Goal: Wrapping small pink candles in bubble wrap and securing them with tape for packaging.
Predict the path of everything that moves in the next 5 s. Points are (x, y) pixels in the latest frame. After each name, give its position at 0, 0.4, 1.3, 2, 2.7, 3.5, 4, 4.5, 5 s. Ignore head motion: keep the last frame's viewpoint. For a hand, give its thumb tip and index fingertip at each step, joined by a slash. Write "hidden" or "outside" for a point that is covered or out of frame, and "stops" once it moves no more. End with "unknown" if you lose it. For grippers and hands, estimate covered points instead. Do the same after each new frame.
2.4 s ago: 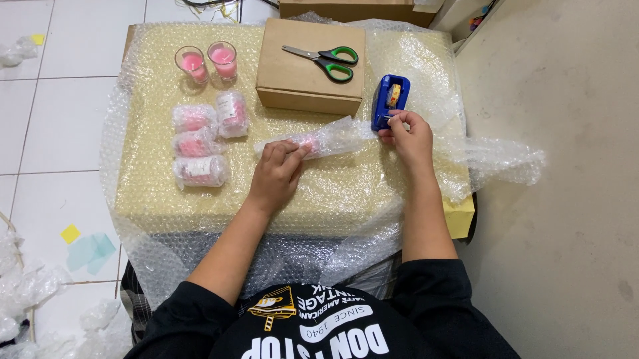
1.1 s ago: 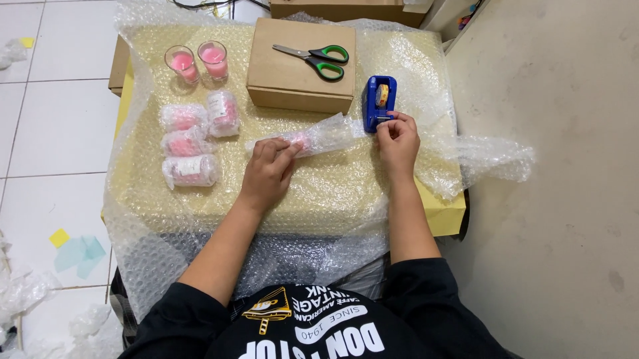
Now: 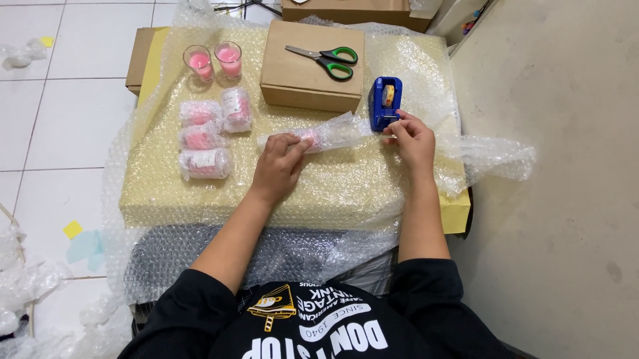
right hand: (393, 126)/(389, 129) (347, 143)/(345, 140) (318, 148)/(324, 147) (317, 147)/(321, 146) (316, 148)/(314, 143) (316, 140)/(315, 144) (320, 157)/(312, 137) (325, 155)/(320, 143) (346, 125)/(342, 112)

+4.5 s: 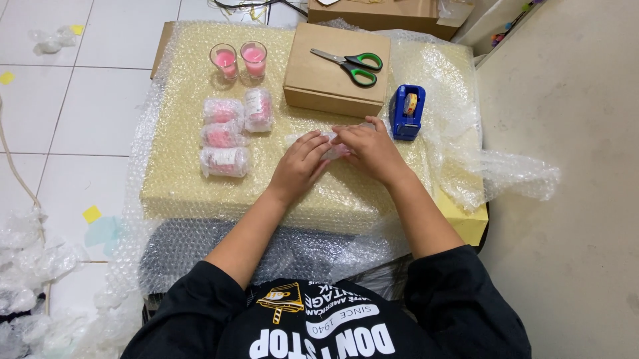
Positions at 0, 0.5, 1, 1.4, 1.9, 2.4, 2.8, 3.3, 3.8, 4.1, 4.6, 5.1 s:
right hand: (345, 157)/(341, 145) (369, 128)/(366, 115) (421, 116)/(414, 121) (414, 116)/(411, 121) (418, 121)/(413, 124) (417, 130)/(412, 136) (414, 134)/(410, 138) (414, 134)/(416, 139) (402, 135)/(401, 138) (338, 153)/(336, 159) (336, 149)/(334, 156) (332, 150)/(339, 161)

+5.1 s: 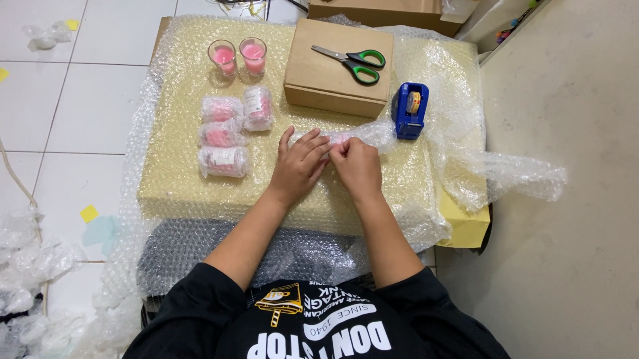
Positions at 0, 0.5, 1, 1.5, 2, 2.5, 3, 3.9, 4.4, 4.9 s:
pink candle in bubble wrap: (338, 141) (338, 140) (336, 138) (333, 129) (341, 131) (320, 141) (326, 148) stops
left hand: (330, 159)/(333, 146) (330, 158)/(330, 145) (323, 158)/(324, 138) (326, 153)/(308, 129) (295, 143)/(294, 133) (309, 131)/(307, 116) (318, 140)/(316, 135) (322, 144)/(320, 129) (330, 151)/(324, 142) (330, 156)/(323, 148)
right hand: (335, 149)/(342, 161) (334, 152)/(335, 148) (333, 160)/(328, 147) (342, 151)/(338, 111) (331, 136)/(347, 118) (331, 136)/(332, 119) (342, 132)/(333, 118) (342, 139)/(342, 137) (345, 142)/(343, 138) (346, 141)/(341, 147)

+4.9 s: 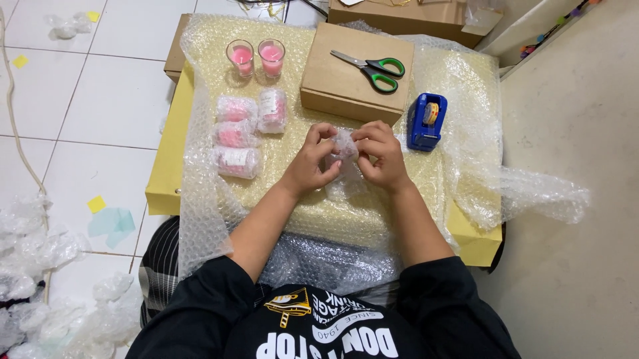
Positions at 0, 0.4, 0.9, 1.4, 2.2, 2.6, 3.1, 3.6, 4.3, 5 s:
left hand: (343, 165)/(337, 156) (344, 166)/(336, 159) (344, 165)/(337, 158) (344, 167)/(338, 157) (344, 161)/(333, 141) (345, 164)/(339, 153) (342, 168)/(332, 156) (342, 170)/(331, 160) (341, 168)/(331, 158) (339, 160)/(330, 150)
right hand: (361, 150)/(355, 156) (365, 163)/(357, 154) (398, 184)/(384, 167) (357, 167)/(343, 150) (349, 162)/(338, 140) (351, 164)/(337, 136) (345, 152)/(346, 141) (345, 149)/(344, 142) (341, 146)/(341, 133) (338, 143)/(344, 128)

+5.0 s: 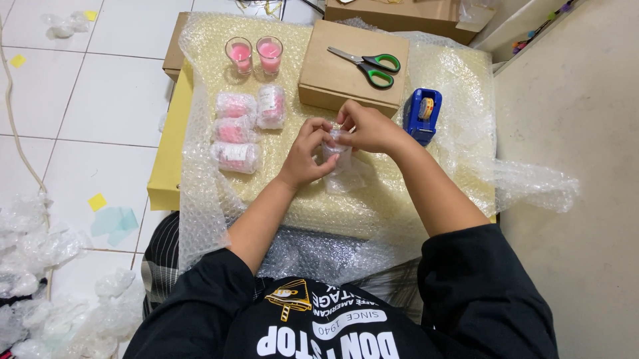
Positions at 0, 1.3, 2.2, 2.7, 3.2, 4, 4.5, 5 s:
pink candle in bubble wrap: (337, 152) (328, 151) (346, 136) (343, 147) stops
left hand: (339, 156)/(330, 146) (318, 131)/(324, 136) (336, 158)/(327, 122) (340, 169)/(330, 136) (332, 161)/(322, 105) (342, 160)/(331, 120) (344, 150)/(331, 125) (338, 149)/(328, 131)
right hand: (338, 139)/(343, 124) (348, 141)/(333, 119) (344, 157)/(349, 131) (358, 160)/(354, 142) (351, 163)/(362, 133) (347, 161)/(359, 140) (350, 147)/(359, 133) (350, 149)/(365, 134)

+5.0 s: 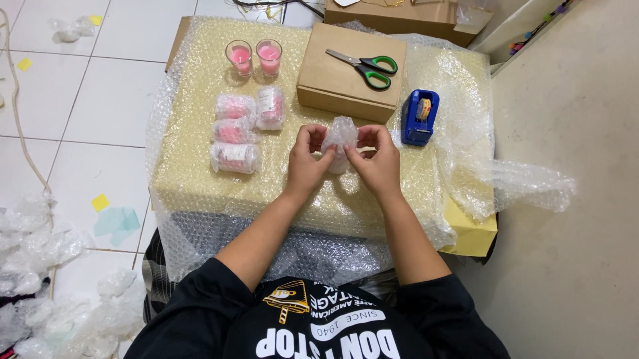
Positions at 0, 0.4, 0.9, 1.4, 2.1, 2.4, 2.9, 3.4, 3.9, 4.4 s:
left hand: (335, 148)/(325, 130) (342, 152)/(331, 128) (337, 144)/(330, 143) (331, 144)/(326, 138) (333, 149)/(330, 130) (333, 152)/(332, 126) (333, 145)/(322, 129) (333, 138)/(321, 133) (343, 151)/(334, 127) (338, 148)/(340, 137)
right hand: (347, 148)/(362, 133) (344, 150)/(360, 139) (338, 152)/(342, 144) (344, 156)/(338, 148) (345, 156)/(338, 147) (340, 151)/(345, 142) (343, 154)/(340, 148) (347, 156)/(339, 147) (347, 160)/(339, 143) (358, 158)/(356, 143)

